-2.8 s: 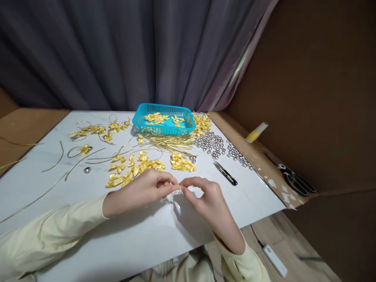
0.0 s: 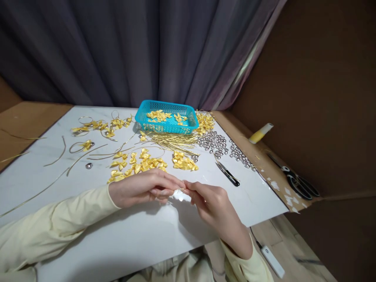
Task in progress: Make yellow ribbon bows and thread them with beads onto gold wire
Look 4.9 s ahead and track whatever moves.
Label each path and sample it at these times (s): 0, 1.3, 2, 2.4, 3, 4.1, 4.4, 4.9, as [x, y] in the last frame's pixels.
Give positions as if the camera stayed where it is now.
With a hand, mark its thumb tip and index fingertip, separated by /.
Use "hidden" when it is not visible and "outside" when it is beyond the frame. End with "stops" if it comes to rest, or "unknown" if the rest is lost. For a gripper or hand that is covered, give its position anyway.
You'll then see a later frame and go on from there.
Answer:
thin gold wire: [184, 186] [176, 181] [173, 194] [181, 213] [184, 201] [189, 212] [181, 196] [186, 201]
yellow ribbon bow: hidden hidden hidden hidden hidden [179, 175] [173, 180] [168, 200]
left hand: [182, 188]/[189, 195] [175, 174]/[175, 168] [176, 177]/[176, 169] [178, 220]/[185, 222] [189, 257]/[193, 252] [180, 179]/[176, 179] [179, 176]/[176, 178] [176, 179]/[176, 183]
right hand: [191, 189]/[183, 194] [191, 181]/[180, 185] [172, 200]/[179, 217] [182, 183]/[163, 219] [185, 185]/[181, 184] [191, 194]/[188, 198] [179, 189]/[174, 190] [177, 189]/[174, 191]

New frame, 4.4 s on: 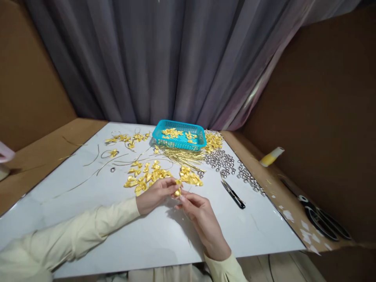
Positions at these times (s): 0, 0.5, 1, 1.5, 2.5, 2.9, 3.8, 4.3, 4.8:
thin gold wire: [183, 205] [187, 212] [192, 216] [187, 214] [191, 218] [188, 218] [183, 213] stops
yellow ribbon bow: [178, 190] [172, 209] [175, 216] [174, 198] [178, 207] [180, 195] [181, 202] [181, 199] [181, 197]
left hand: [183, 187]/[181, 190] [181, 190]/[181, 195] [176, 221]/[184, 221] [176, 192]/[175, 196] [182, 204]/[182, 207] [182, 188]/[183, 191] [184, 201]/[182, 208] [183, 196]/[182, 206] [183, 194]/[180, 208]
right hand: [182, 198]/[178, 199] [181, 199]/[178, 201] [195, 195]/[193, 198] [186, 208]/[181, 212] [197, 196]/[196, 196] [186, 202]/[185, 208] [182, 206]/[181, 213] [185, 210]/[182, 219] [186, 209]/[184, 224]

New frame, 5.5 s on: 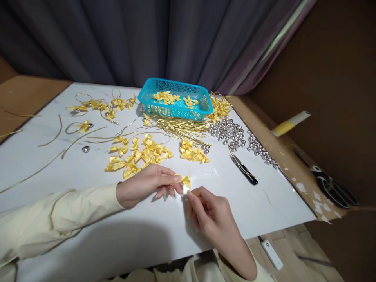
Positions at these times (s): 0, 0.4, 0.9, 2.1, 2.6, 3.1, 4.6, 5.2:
thin gold wire: [185, 196] [185, 197] [185, 197] [183, 195] [183, 186] [181, 185] [176, 220] [187, 205]
yellow ribbon bow: [184, 181] [184, 181] [184, 182] [181, 179] [182, 174] [180, 177] [187, 216] [184, 193]
left hand: [185, 177]/[182, 193] [185, 179]/[181, 195] [184, 180]/[182, 195] [181, 183]/[180, 193] [185, 178]/[179, 189] [184, 181]/[177, 193] [185, 211]/[186, 213] [185, 194]/[186, 198]
right hand: [189, 194]/[190, 211] [191, 197]/[191, 213] [189, 197]/[191, 213] [186, 192]/[190, 211] [188, 187]/[186, 203] [189, 191]/[191, 208] [186, 190]/[194, 175] [192, 183]/[204, 170]

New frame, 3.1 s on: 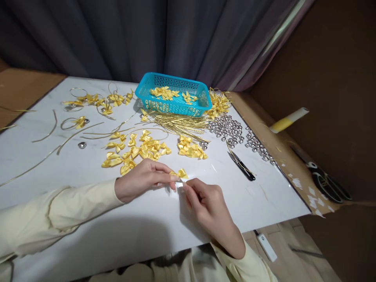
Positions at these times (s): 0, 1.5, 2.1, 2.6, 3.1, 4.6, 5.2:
thin gold wire: [180, 182] [175, 215] [185, 201] [178, 206] [194, 216] [226, 182] [230, 190]
yellow ribbon bow: [179, 174] [185, 212] [183, 189] [185, 201] [187, 205] [186, 210] [189, 202]
left hand: [182, 177]/[175, 189] [184, 207]/[184, 209] [183, 190]/[185, 194] [188, 191]/[186, 205] [189, 194]/[182, 212] [190, 203]/[180, 214] [191, 195]/[187, 207]
right hand: [187, 187]/[189, 204] [184, 186]/[193, 172] [190, 179]/[203, 166] [185, 185]/[195, 162] [193, 179]/[203, 161] unknown

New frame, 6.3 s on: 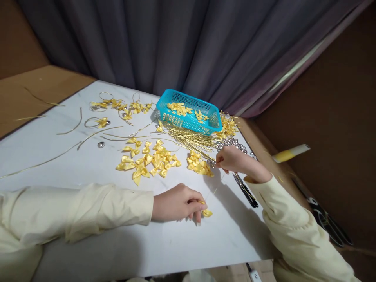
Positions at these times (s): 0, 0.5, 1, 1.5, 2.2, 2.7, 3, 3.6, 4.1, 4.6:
thin gold wire: [215, 190] [212, 188] [215, 190] [216, 189] [221, 187] [219, 183] [219, 183] [218, 183] [247, 204] [253, 238]
yellow ribbon bow: [206, 211] [205, 212] [205, 211] [205, 212] [205, 211] [205, 211] [205, 211] [205, 211] [205, 198] [206, 192]
silver bead: hidden hidden hidden hidden hidden hidden hidden hidden [326, 206] [248, 230]
left hand: [205, 207]/[202, 218] [204, 208]/[202, 218] [205, 207]/[202, 219] [205, 208]/[202, 219] [204, 207]/[202, 218] [204, 207]/[202, 218] [204, 207]/[201, 218] [204, 207]/[201, 218] [206, 196]/[202, 205] [207, 189]/[204, 198]
right hand: [222, 166]/[222, 172] [215, 165]/[213, 165] [220, 167]/[221, 171] [223, 168]/[221, 172] [223, 164]/[227, 167] [223, 163]/[224, 167] [221, 164]/[220, 166] [212, 164]/[217, 165] [347, 205]/[342, 212] outside

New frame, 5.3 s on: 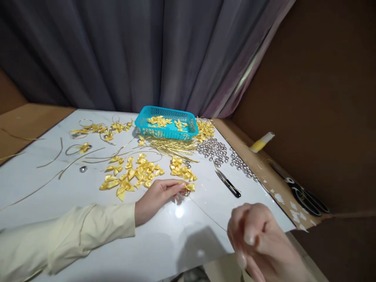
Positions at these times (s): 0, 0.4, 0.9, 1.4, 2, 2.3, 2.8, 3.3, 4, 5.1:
thin gold wire: [209, 215] [194, 204] [189, 198] [189, 197] [186, 196] [183, 197] [183, 196] [180, 197] [181, 196] [177, 196]
yellow ribbon bow: [189, 186] [188, 189] [187, 187] [187, 188] [185, 185] [183, 183] [184, 184] [184, 183] [183, 183] [179, 183]
silver bead: [179, 200] [181, 201] [184, 203] [183, 207] [183, 206] [177, 204] stops
left hand: [187, 185]/[190, 187] [187, 186]/[188, 191] [185, 183]/[183, 191] [185, 185]/[182, 189] [183, 182]/[180, 187] [182, 179]/[178, 190] [183, 180]/[178, 194] [183, 178]/[176, 192] [183, 178]/[174, 190] [176, 184]/[175, 191]
right hand: [252, 238]/[250, 242] [204, 199]/[200, 195] [195, 199]/[191, 208] [197, 199]/[191, 205] [196, 201]/[189, 209] [192, 197]/[186, 204] [190, 197]/[184, 204] [189, 198]/[182, 204] [189, 196]/[183, 203] [186, 201]/[178, 206]

